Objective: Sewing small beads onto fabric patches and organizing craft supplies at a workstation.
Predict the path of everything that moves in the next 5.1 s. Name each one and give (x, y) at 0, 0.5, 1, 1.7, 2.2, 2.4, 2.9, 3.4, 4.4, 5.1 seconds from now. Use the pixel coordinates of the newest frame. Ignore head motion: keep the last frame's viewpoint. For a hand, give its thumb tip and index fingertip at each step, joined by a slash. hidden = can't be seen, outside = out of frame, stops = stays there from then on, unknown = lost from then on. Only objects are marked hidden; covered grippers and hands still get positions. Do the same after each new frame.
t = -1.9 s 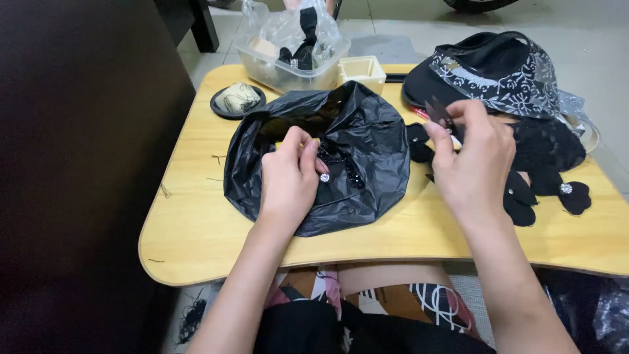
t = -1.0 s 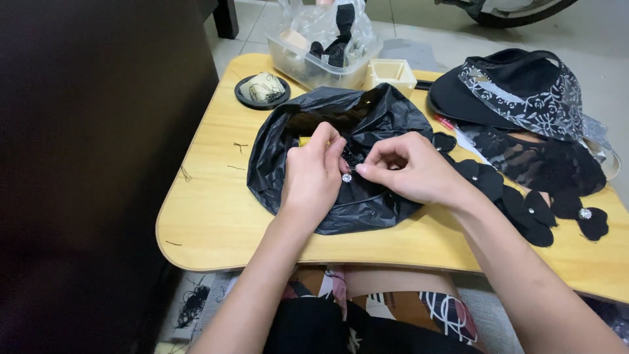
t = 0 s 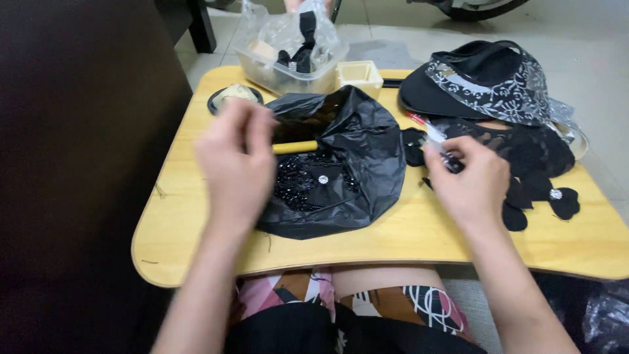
metal thread snips: (447, 159) (448, 172) stops
black beaded bow with large rhinestone: (323, 181) (322, 181) (321, 181) (315, 178) (315, 178) (315, 178) (315, 178) (316, 170) (333, 166) (353, 158)
left hand: (263, 111)/(270, 126) (300, 130)/(301, 138) (313, 157)/(309, 169) (213, 157)/(210, 168) (216, 161)/(212, 162) (202, 154)/(198, 142) (325, 193)/(299, 184) (324, 188)/(298, 187) (320, 169)/(320, 158) (346, 166)/(342, 149)
right hand: (427, 145)/(439, 149) (323, 177)/(325, 147) (324, 172)/(325, 176) (237, 93)/(233, 85) (238, 105)/(237, 92) (303, 78)/(289, 61) (377, 173)/(363, 172) (358, 174)/(349, 170) (343, 166)/(345, 161) (368, 157)/(371, 158)

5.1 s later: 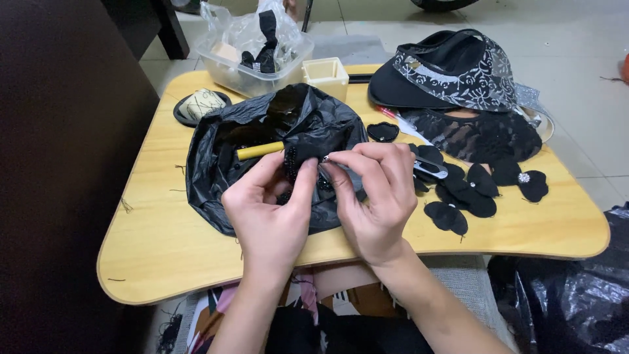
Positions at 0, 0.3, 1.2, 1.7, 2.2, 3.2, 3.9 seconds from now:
black beaded bow with large rhinestone: (318, 157) (322, 157) (323, 158) (327, 157) (324, 158) (339, 155) hidden
left hand: (311, 165)/(306, 149) (316, 165)/(310, 149) (318, 162)/(312, 144) (320, 160)/(314, 150) (312, 164)/(309, 154) (309, 159)/(305, 152) (293, 159)/(289, 152)
right hand: (329, 155)/(332, 156) (332, 155)/(337, 157) (339, 156)/(336, 151) (339, 155)/(338, 147) (328, 158)/(330, 149) (352, 140)/(351, 138) (383, 131)/(389, 125)

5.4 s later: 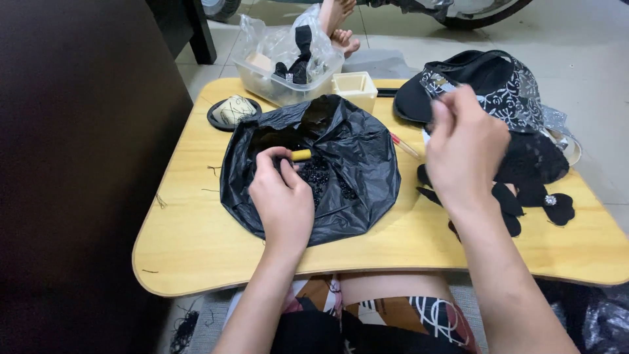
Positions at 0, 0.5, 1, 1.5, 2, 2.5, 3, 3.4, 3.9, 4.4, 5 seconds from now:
metal thread snips: (438, 95) (381, 127) (324, 159) (322, 161) (321, 161) (322, 161) (314, 160) stops
black bead-edged fabric bow: hidden (275, 146) (291, 156) (288, 156) (290, 156) (291, 156) (299, 159) stops
left hand: (280, 166)/(285, 154) (278, 144)/(278, 140) (294, 155)/(302, 156) (291, 157)/(305, 165) (293, 156)/(306, 166) (292, 158)/(304, 165) (300, 160)/(300, 163) (302, 161)/(298, 161) (302, 159)/(299, 160) (302, 159)/(298, 160) (304, 160)/(303, 158)
right hand: (440, 104)/(438, 111) (327, 134)/(323, 148) (313, 158)/(311, 147) (310, 158)/(305, 151) (310, 159)/(305, 154) (310, 160)/(306, 153) (313, 165)/(309, 156) (314, 170)/(311, 162) (312, 169)/(311, 163) (312, 169)/(311, 160) (313, 168)/(314, 159)

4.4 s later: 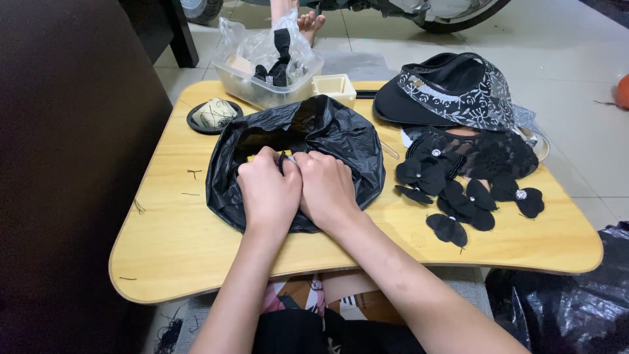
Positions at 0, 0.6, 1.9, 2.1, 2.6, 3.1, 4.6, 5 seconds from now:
left hand: (283, 161)/(279, 162) (285, 162)/(284, 160) (270, 160)/(275, 152) (272, 158)/(277, 151) (280, 160)/(283, 154) stops

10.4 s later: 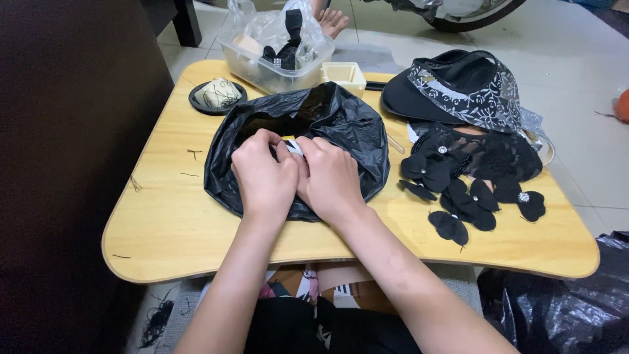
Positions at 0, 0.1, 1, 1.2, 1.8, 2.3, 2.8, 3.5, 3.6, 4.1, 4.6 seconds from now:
metal thread snips: (294, 148) (294, 148) (296, 141) (299, 140) (306, 136) (339, 127) (300, 141) (297, 149) stops
black bead-edged fabric bow: (274, 150) (275, 150) (281, 152) (288, 149) (293, 150) (300, 130) (277, 138) (272, 140) (271, 140) (272, 140) (279, 139)
left hand: (278, 146)/(279, 144) (278, 145)/(280, 144) (286, 148)/(287, 141) (279, 146)/(274, 137) (285, 141)/(277, 127) (319, 144)/(293, 120) (286, 148)/(273, 133) (273, 149)/(257, 131) (272, 147)/(257, 130) (274, 149)/(259, 132) (283, 151)/(270, 133)
right hand: (294, 157)/(295, 144) (294, 156)/(297, 144) (296, 151)/(301, 145) (295, 148)/(302, 139) (302, 136)/(307, 147) (329, 124)/(328, 135) (299, 144)/(300, 138) (298, 153)/(297, 145) stops

